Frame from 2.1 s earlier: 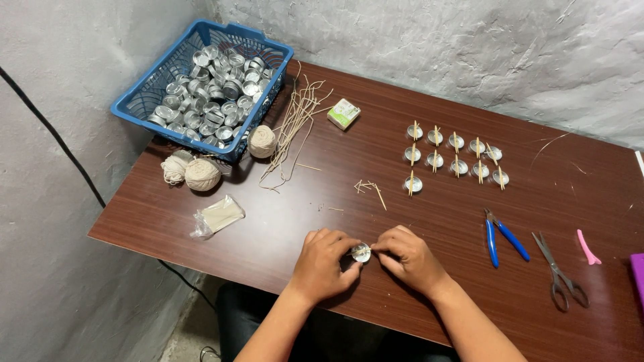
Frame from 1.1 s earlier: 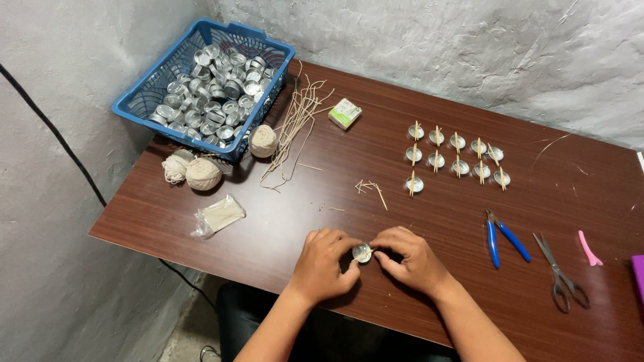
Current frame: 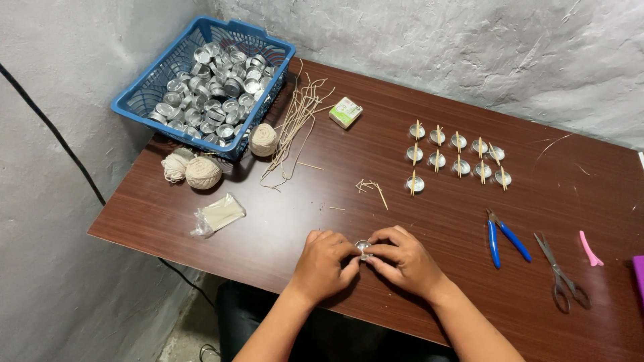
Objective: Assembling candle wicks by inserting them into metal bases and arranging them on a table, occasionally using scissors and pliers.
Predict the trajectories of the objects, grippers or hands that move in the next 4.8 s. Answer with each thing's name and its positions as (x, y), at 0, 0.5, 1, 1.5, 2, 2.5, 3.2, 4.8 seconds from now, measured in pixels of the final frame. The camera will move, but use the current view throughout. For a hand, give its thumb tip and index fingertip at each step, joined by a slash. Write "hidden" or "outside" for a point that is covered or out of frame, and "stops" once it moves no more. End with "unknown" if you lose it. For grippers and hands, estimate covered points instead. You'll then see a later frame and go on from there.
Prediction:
small metal cup with wick holder: (362, 249) (364, 250) (365, 250) (366, 252) (370, 247) (441, 194) stops
left hand: (357, 259)/(357, 255) (358, 259)/(359, 255) (358, 261)/(356, 253) (357, 258)/(355, 254) (364, 264)/(360, 242) (364, 264)/(360, 248) (366, 266)/(359, 251) (355, 256)/(356, 252)
right hand: (367, 259)/(362, 250) (368, 256)/(363, 243) (370, 261)/(364, 239) (368, 262)/(363, 240) (375, 258)/(369, 237) (443, 205)/(441, 188) (436, 210)/(461, 186) (382, 200)/(390, 204)

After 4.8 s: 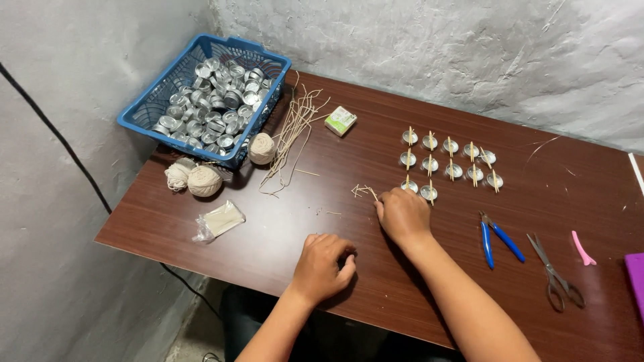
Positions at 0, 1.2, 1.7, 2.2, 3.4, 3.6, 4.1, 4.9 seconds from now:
thin wooden stick: (375, 197) (399, 218) (402, 221) (399, 220) (399, 216) (390, 220) (394, 217) (419, 205)
thin wooden stick: (307, 173) (307, 173) (307, 173) (307, 173) (337, 160) (372, 211) (390, 219) (410, 214)
right hand: (376, 204)/(385, 209) (400, 223)/(402, 220) (406, 227)/(407, 224) (400, 228)/(401, 225) (401, 221)/(397, 220) (392, 224)/(387, 225) (391, 222)/(384, 220) (416, 208)/(408, 208)

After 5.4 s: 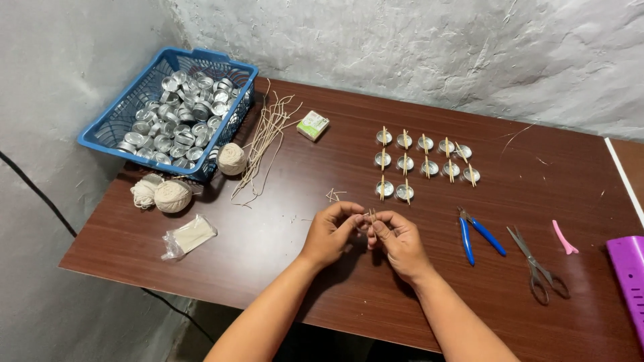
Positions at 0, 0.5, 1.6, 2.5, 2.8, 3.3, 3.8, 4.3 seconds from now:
thin wooden stick: (373, 217) (374, 215) (366, 225) (364, 218) (362, 219) (363, 218) (363, 221) (362, 225)
right hand: (374, 221)/(368, 219) (369, 220)/(366, 221) (366, 224)/(359, 234) (371, 221)/(363, 229) (367, 223)/(358, 231) (366, 223)/(358, 231) (367, 224)/(358, 236) (364, 229)/(357, 242)

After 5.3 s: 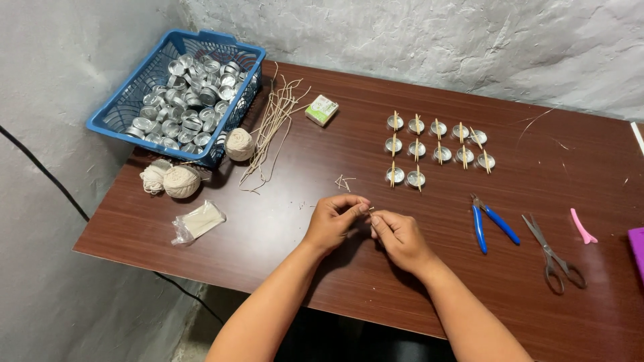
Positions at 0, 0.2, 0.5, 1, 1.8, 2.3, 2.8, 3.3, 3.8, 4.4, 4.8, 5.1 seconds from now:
thin wooden stick: (371, 211) (372, 213) (382, 197) (370, 196) (361, 191) (363, 193) (377, 205) (382, 210) (383, 210) (384, 207) (381, 204) (380, 211)
thin wooden stick: (370, 211) (371, 213) (381, 197) (369, 196) (360, 191) (362, 193) (377, 205) (382, 210) (383, 210) (385, 208) (382, 205) (380, 212)
short wick piece: (371, 208) (371, 207) (380, 198) (372, 199) (362, 197) (364, 198) (377, 211) (382, 216) (380, 213) (382, 211) hidden hidden
left hand: (369, 206)/(370, 203) (367, 203)/(368, 200) (377, 211)/(366, 208) (373, 203)/(376, 205) (365, 199)/(370, 203) (366, 201)/(369, 203) (378, 214)/(381, 216) (382, 219)/(384, 223) (381, 219)/(384, 220) (375, 213)/(380, 204) (369, 213)/(378, 205) (369, 216)/(381, 210)
right hand: (375, 216)/(368, 230) (375, 215)/(369, 226) (388, 207)/(377, 214) (379, 209)/(368, 218) (415, 218)/(410, 208) (401, 214)/(405, 211) (398, 206)/(391, 199) (389, 216)/(380, 212) (382, 213)/(380, 214) (381, 209)/(378, 210) (383, 214)/(380, 212) (388, 213)/(385, 208)

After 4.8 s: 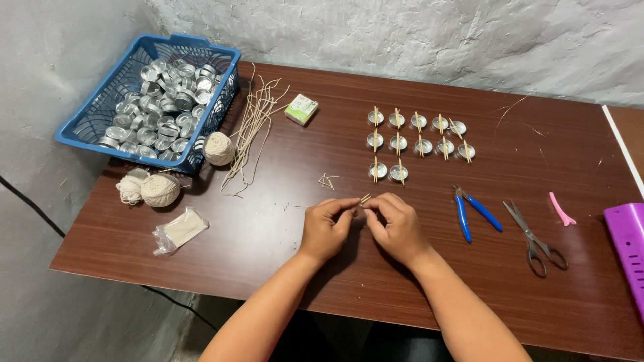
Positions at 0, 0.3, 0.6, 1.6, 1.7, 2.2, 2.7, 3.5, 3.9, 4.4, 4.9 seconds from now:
left hand: (352, 209)/(361, 201) (352, 212)/(363, 206) (355, 217)/(367, 213) (356, 214)/(363, 209) (354, 212)/(361, 206) (359, 211)/(363, 205) (356, 210)/(361, 203) (355, 208)/(359, 199) (358, 212)/(356, 202) stops
right hand: (366, 210)/(363, 208) (370, 208)/(368, 204) (373, 206)/(369, 207) (377, 211)/(376, 210) (374, 215)/(372, 210) (364, 212)/(363, 201) (363, 207)/(363, 212) (368, 207)/(365, 200) (367, 213)/(359, 199) (365, 209)/(367, 206) (364, 210)/(362, 206)

